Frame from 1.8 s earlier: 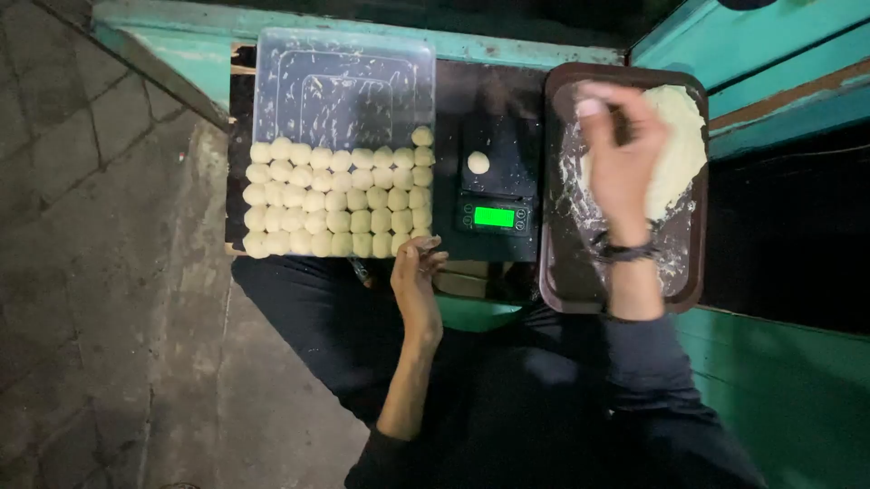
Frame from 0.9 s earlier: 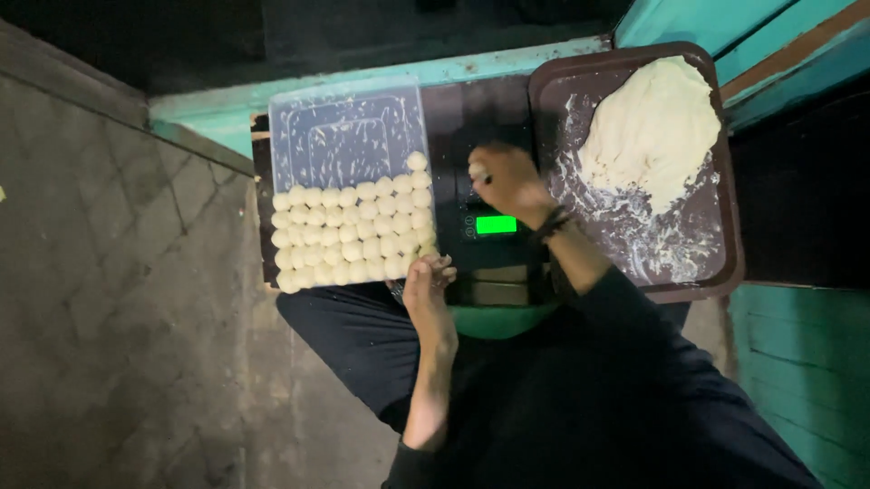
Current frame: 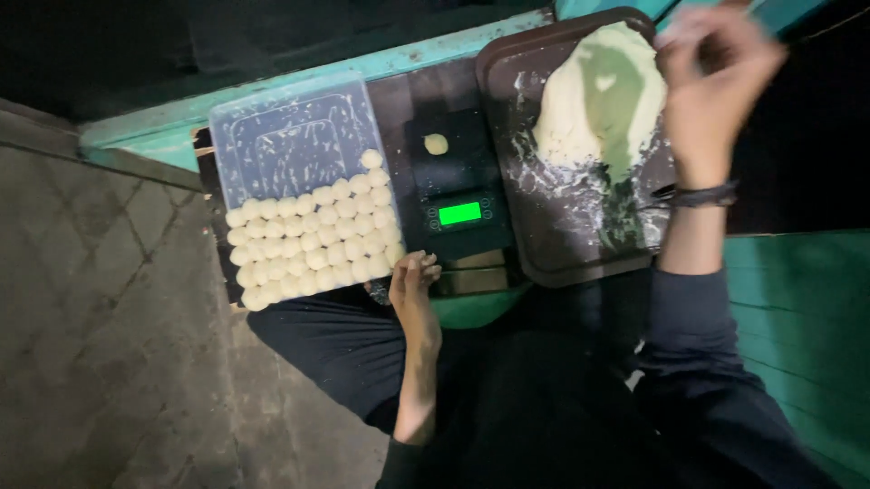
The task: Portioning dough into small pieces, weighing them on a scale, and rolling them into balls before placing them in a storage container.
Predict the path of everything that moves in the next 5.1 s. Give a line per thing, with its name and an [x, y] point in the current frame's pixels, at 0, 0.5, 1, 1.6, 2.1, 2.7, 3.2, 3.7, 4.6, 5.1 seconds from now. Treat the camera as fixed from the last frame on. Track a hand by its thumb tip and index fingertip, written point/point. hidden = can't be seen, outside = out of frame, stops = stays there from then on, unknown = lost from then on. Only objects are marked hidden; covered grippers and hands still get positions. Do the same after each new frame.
small dough ball: [436, 144] [436, 144] [436, 144] [436, 144] [436, 144] [436, 144] [435, 146] [446, 149] [456, 191] hidden
tiny dough scrap: hidden hidden hidden hidden [464, 144] [438, 160] hidden hidden hidden hidden
left hand: [413, 263]/[422, 258] [439, 272]/[448, 274] [438, 271]/[449, 276] [440, 272]/[448, 276] [437, 270]/[447, 275] [428, 269]/[439, 272] [433, 273]/[438, 273] [416, 219]/[415, 208] [460, 187]/[466, 163] [353, 208]/[400, 157]
right hand: [685, 14]/[667, 37] [553, 166]/[555, 153] [547, 151]/[556, 134] [559, 133]/[551, 127] [458, 162]/[463, 118] [445, 164]/[436, 148] [439, 146]/[426, 125] [451, 149]/[444, 137] [497, 123]/[469, 110] [375, 333]/[341, 245]

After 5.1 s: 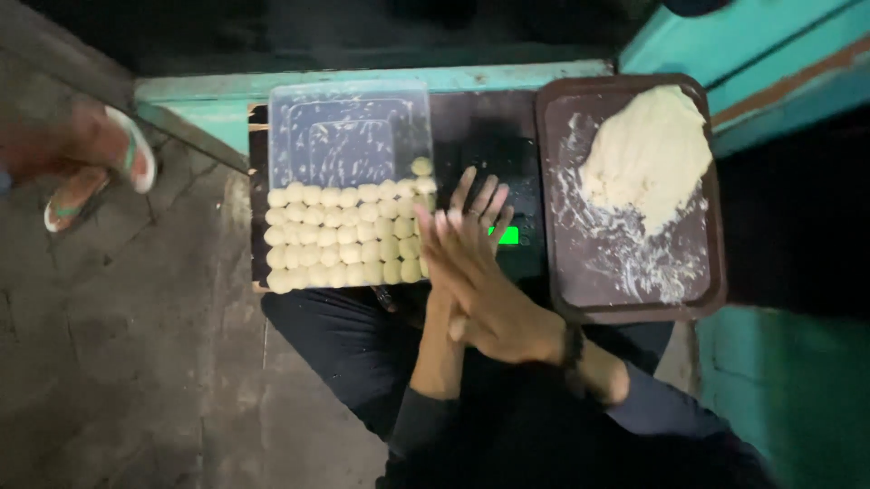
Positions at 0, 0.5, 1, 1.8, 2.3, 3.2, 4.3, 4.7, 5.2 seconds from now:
small dough ball: hidden hidden hidden [497, 184] [497, 184] [394, 172] stops
left hand: [415, 212]/[468, 172] [387, 237]/[438, 181] [454, 204]/[480, 196] [385, 227]/[394, 242] [469, 286]/[475, 299] [467, 286]/[470, 290] [502, 303]/[498, 305] [564, 311]/[563, 308] [563, 313]/[561, 308]
right hand: [440, 340]/[417, 248] [441, 348]/[419, 248] [491, 242]/[497, 162] [777, 174]/[772, 177] [634, 163]/[625, 179] [396, 179]/[382, 145] [566, 172]/[561, 157] [617, 201]/[627, 173] [603, 234]/[607, 231]

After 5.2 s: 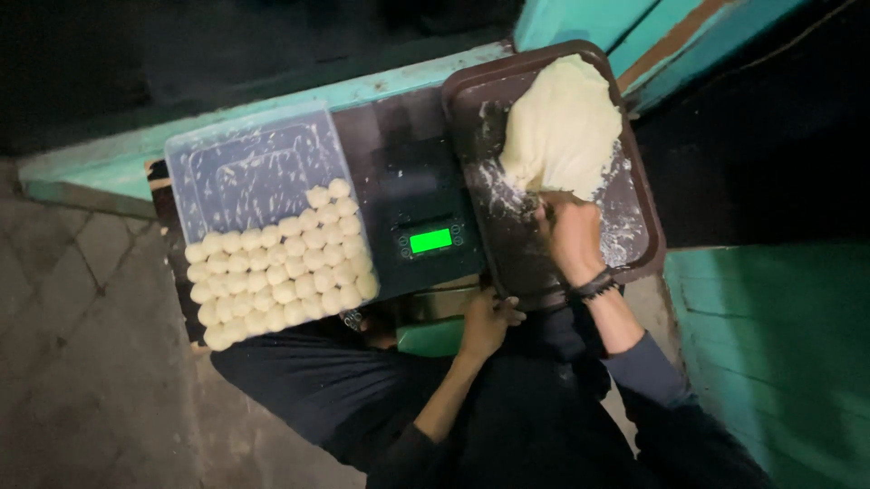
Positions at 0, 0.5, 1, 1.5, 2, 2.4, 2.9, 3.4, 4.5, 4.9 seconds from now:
rough dough piece: hidden [433, 233] [414, 227] [425, 176] stops
tiny dough scrap: hidden hidden hidden hidden hidden hidden hidden hidden [527, 222] [442, 275]
left hand: [515, 298]/[514, 292] [427, 249]/[430, 234] [418, 230]/[415, 220] [415, 199]/[420, 169] [416, 240]/[416, 239] [425, 296]/[429, 304] [433, 297]/[436, 300] [430, 295]/[434, 297] [467, 286]/[469, 277] [451, 272]/[448, 262]
right hand: [537, 211]/[541, 207] [450, 265]/[441, 191] [427, 238]/[411, 205] [469, 187]/[457, 170] [621, 152]/[626, 138] [550, 186]/[567, 164] [554, 176]/[551, 172] [564, 171]/[579, 141] [531, 253]/[523, 215] [458, 310]/[447, 269]

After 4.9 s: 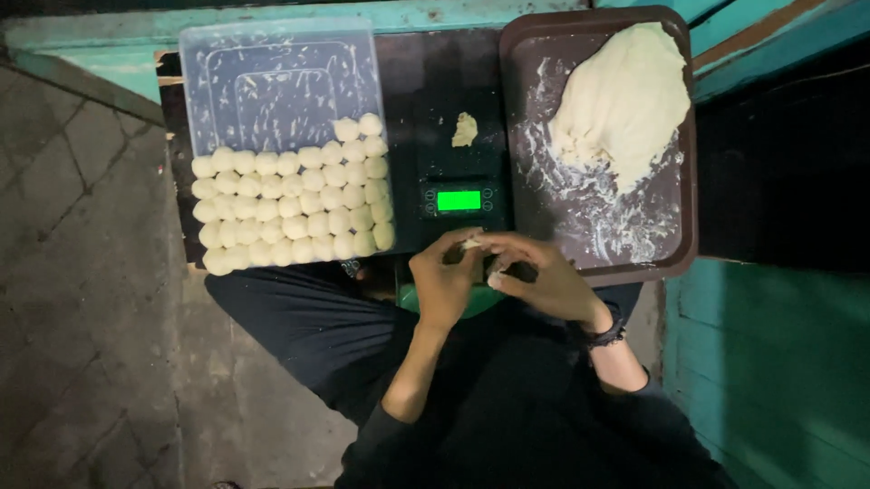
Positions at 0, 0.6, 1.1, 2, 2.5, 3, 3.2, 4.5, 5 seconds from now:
tiny dough scrap: [472, 243] [451, 126] hidden hidden hidden hidden hidden hidden hidden
left hand: [480, 242]/[479, 231] [471, 128]/[451, 123] [491, 107]/[476, 89] [478, 277]/[477, 279] [465, 274]/[468, 271] [453, 272]/[456, 267] stops
right hand: [485, 283]/[479, 238] [588, 208]/[595, 190] [631, 205]/[634, 193] [610, 153]/[609, 147] [556, 129]/[601, 41] [477, 135]/[477, 116] [480, 138]/[483, 122] [697, 101]/[694, 107] [609, 153]/[614, 144]

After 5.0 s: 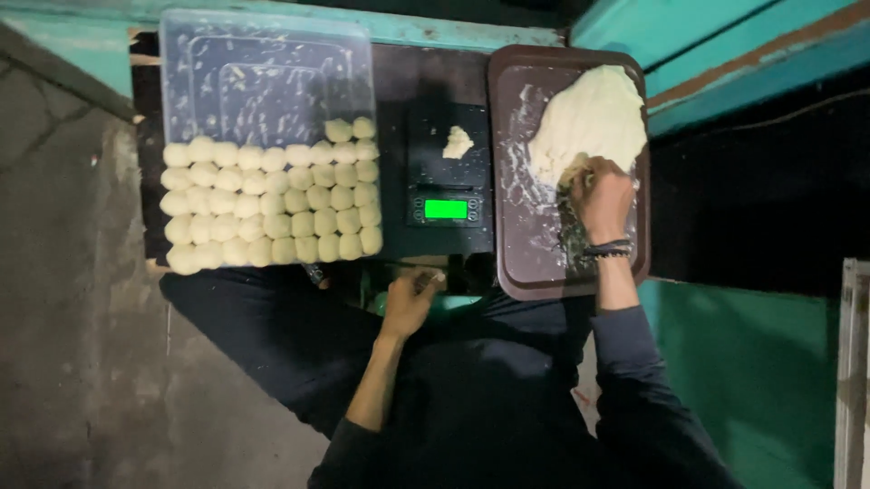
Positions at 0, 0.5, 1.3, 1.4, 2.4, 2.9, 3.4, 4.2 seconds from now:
left hand: [442, 278]/[444, 278] [443, 275]/[441, 272] [437, 280]/[433, 282] [437, 280]/[433, 281] [441, 283]/[439, 280] [454, 227]/[450, 223] [459, 156]/[451, 152] [453, 156]/[451, 146]
right hand: [583, 173]/[588, 166] [541, 166]/[562, 107] [461, 163]/[459, 125] [476, 142]/[479, 109] [546, 134]/[548, 116] [463, 144]/[460, 137] [470, 149]/[468, 143] [551, 140]/[537, 151]

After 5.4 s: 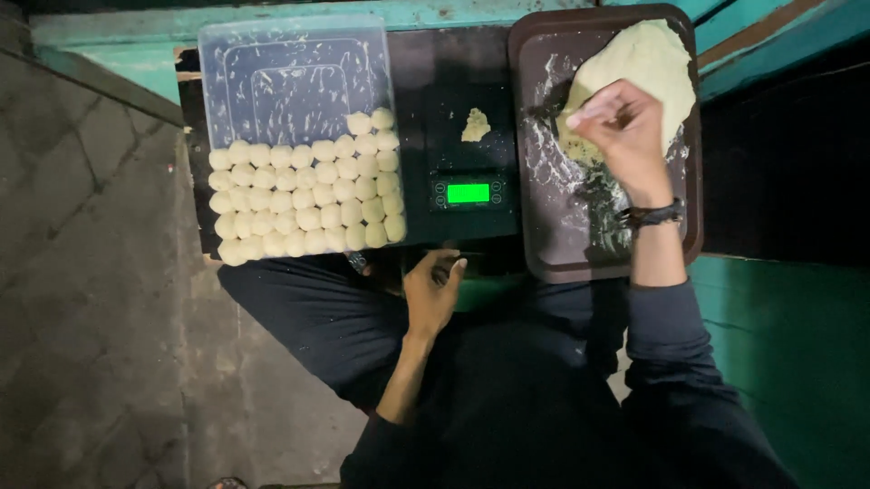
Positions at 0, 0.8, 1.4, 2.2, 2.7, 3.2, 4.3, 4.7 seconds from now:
left hand: [463, 260]/[459, 256] [456, 261]/[455, 265] [459, 262]/[459, 264] [457, 265]/[457, 263] [459, 264]/[459, 262] [454, 264]/[455, 264] [456, 267]/[453, 268] [462, 235]/[466, 226]
right hand: [565, 118]/[580, 113] [621, 114]/[630, 114] [616, 134]/[618, 121] [636, 131]/[632, 130] [654, 131]/[639, 128] [486, 124]/[481, 118] [479, 147]/[472, 129] [487, 118]/[473, 102]

